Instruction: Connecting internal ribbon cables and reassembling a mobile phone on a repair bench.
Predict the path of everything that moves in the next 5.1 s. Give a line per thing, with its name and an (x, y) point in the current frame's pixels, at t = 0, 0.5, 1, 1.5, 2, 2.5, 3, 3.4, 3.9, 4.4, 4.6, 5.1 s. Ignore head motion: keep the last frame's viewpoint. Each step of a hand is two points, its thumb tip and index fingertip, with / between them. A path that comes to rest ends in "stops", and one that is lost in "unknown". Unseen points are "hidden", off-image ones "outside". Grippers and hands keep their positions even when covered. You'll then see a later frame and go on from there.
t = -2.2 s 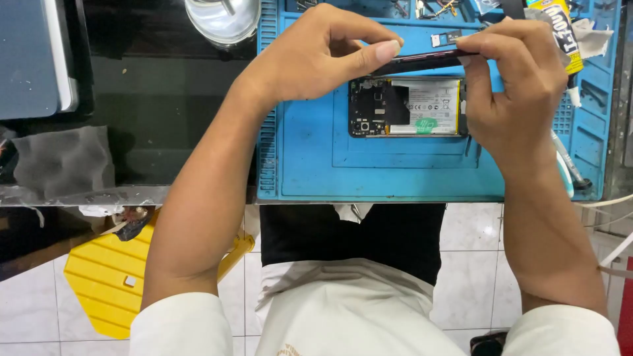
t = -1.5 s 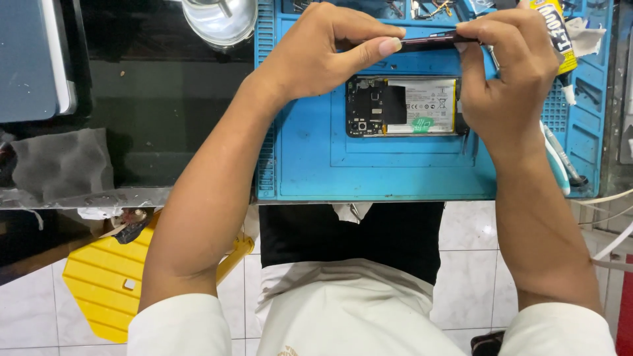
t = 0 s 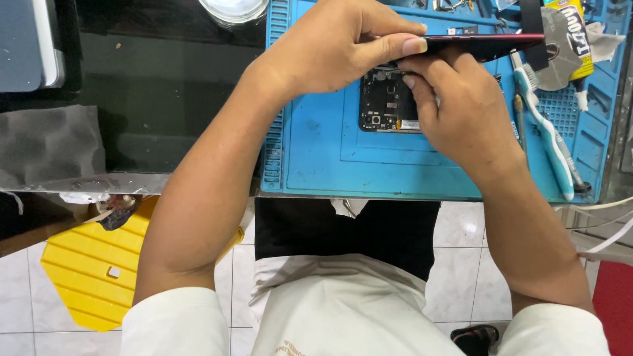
red and black phone back cover: (465, 45) (465, 44) (467, 40) (466, 43) (464, 40) (455, 35) (457, 33) (460, 29) (461, 34) stops
left hand: (417, 41)/(420, 50) (420, 40)/(382, 70) (418, 37)/(420, 51) (418, 37)/(426, 46) (420, 38)/(422, 57) (418, 31)/(425, 40) (377, 37)/(426, 30) (368, 64)/(377, 63) (379, 78)/(385, 77) (382, 76)/(382, 76) (383, 75)/(381, 74) (379, 68)/(381, 75)
right hand: (415, 78)/(408, 64) (418, 77)/(404, 63) (414, 75)/(405, 59) (417, 77)/(399, 64) (428, 80)/(396, 73) (444, 71)/(398, 77) (443, 71)/(399, 78) (439, 72)/(400, 78) (447, 68)/(399, 77) (445, 70)/(404, 70) (444, 74)/(404, 71) (440, 76)/(398, 75)

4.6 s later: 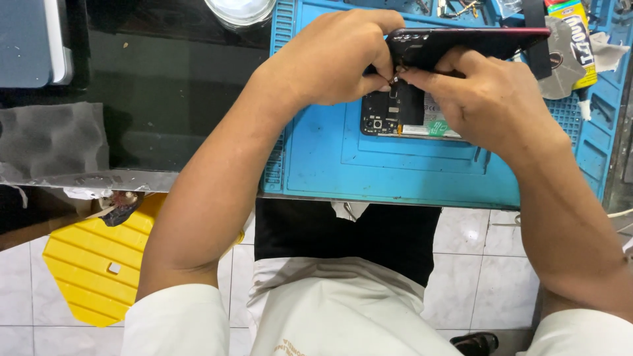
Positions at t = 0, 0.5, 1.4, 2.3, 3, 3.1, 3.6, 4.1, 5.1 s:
red and black phone back cover: (467, 44) (465, 42) (465, 43) (460, 44) (450, 47) (447, 48) (442, 66) (452, 86) (448, 88)
left hand: (386, 80)/(384, 79) (381, 73)/(384, 80) (380, 75)/(385, 78) (380, 77)/(381, 82) (386, 84)/(392, 77) (384, 88)/(395, 73) (399, 89)/(399, 53) (390, 110)/(404, 78) (383, 117)/(402, 85)
right hand: (447, 81)/(406, 76) (442, 83)/(401, 80) (443, 85)/(404, 84) (432, 78)/(398, 80) (516, 31)/(503, 17) (510, 33)/(502, 18) (516, 57)/(496, 57) (521, 114)/(556, 65) (561, 124)/(570, 114)

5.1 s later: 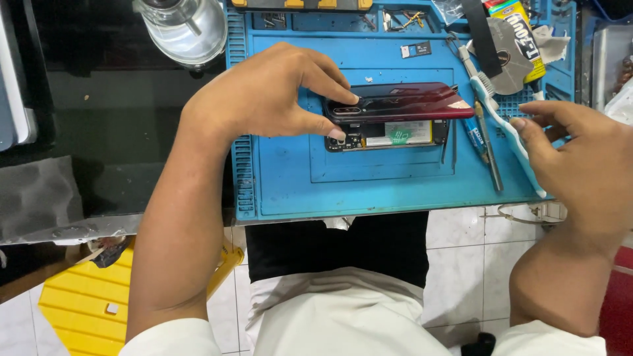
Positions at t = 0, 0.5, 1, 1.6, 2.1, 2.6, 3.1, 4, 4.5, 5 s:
white and teal toothbrush: (509, 133) (506, 113) (509, 109) (511, 112) (513, 109) (508, 128) stops
right hand: (518, 119)/(525, 108) (508, 124)/(511, 105) (503, 119)/(513, 102) (504, 117)/(517, 92) (512, 111)/(525, 91) (455, 160)/(455, 130) (487, 119)/(501, 97) (377, 71)/(370, 71) (375, 70)/(374, 68) (377, 72)/(379, 72)

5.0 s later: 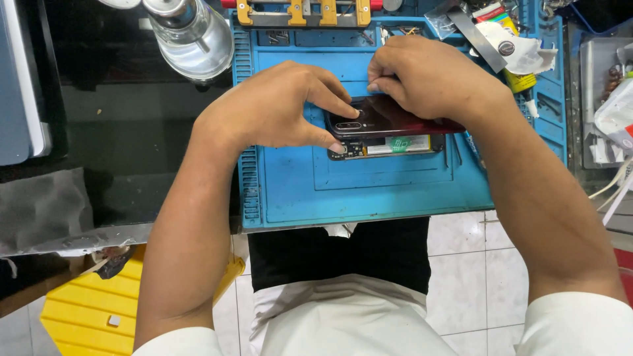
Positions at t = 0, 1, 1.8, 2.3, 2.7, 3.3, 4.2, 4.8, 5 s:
red and black phone back cover: (398, 118) (400, 108) (402, 86) (399, 85) (396, 77) (397, 77) (397, 77) (401, 77) (403, 76)
tiny metal connector bracket: (372, 87) (464, 41) (407, 123) (366, 120) (367, 126) (374, 130) (371, 127) (376, 127) (378, 126)
left hand: (337, 148)/(354, 117) (343, 138)/(356, 108) (348, 90)/(360, 79) (346, 86)/(360, 85) (347, 71)/(303, 87) (349, 70)/(303, 88) (349, 72)/(306, 91) (348, 73)/(329, 84) (342, 75)/(355, 70)
right hand: (376, 84)/(377, 84) (468, 35)/(478, 35) (420, 132)/(410, 124) (375, 126)/(367, 117) (411, 131)/(373, 128) (397, 128)/(384, 123) (375, 132)/(387, 128) (404, 147)/(384, 131) (411, 153)/(382, 133)

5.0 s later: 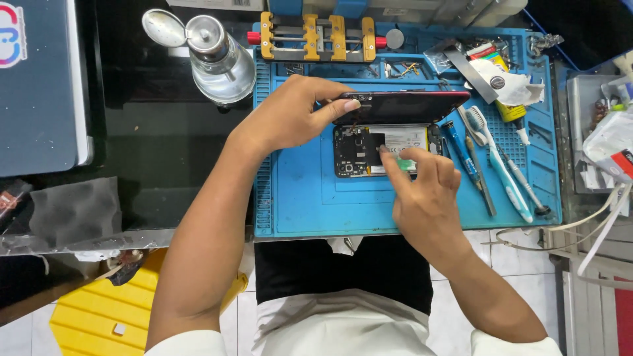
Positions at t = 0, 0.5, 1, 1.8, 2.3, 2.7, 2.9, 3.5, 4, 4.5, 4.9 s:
tiny metal connector bracket: (380, 148) (372, 137) (378, 141) (373, 140) (364, 133) (357, 130) (356, 130) (355, 130) (355, 129) (369, 134) (355, 129)
right hand: (410, 174)/(384, 155) (404, 139)/(382, 143) (400, 135)/(391, 146) (402, 161)/(374, 148) (398, 148)/(367, 140) (394, 144)/(362, 137) (387, 142)/(363, 139) (388, 138)/(363, 141) (392, 142)/(362, 139) (373, 137)/(374, 133) (365, 135)/(366, 130)

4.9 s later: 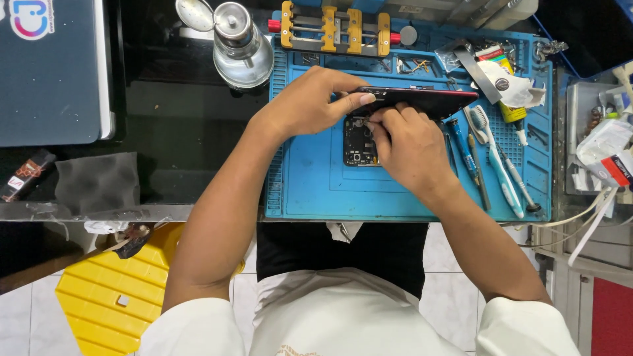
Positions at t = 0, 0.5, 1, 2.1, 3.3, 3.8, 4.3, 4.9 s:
red and black phone back cover: (412, 100) (411, 99) (410, 99) (409, 99) (405, 90) (397, 86) (395, 89) (391, 85)
tiny metal connector bracket: (367, 121) (367, 118) (368, 118) (365, 119) (404, 119) (413, 113) (401, 111) (401, 104)
left hand: (367, 98)/(378, 95) (370, 95)/(348, 114) (371, 96)/(358, 115) (371, 95)/(343, 113) (364, 86)/(368, 55) (361, 85)/(363, 52) (355, 80)/(359, 55) (388, 108)/(400, 108)
right hand: (375, 127)/(377, 122) (373, 119)/(380, 124) (373, 118)/(382, 122) (371, 117)/(373, 119) (411, 120)/(406, 121) (422, 113)/(418, 111) (407, 111)/(406, 115) (408, 105)/(400, 108)

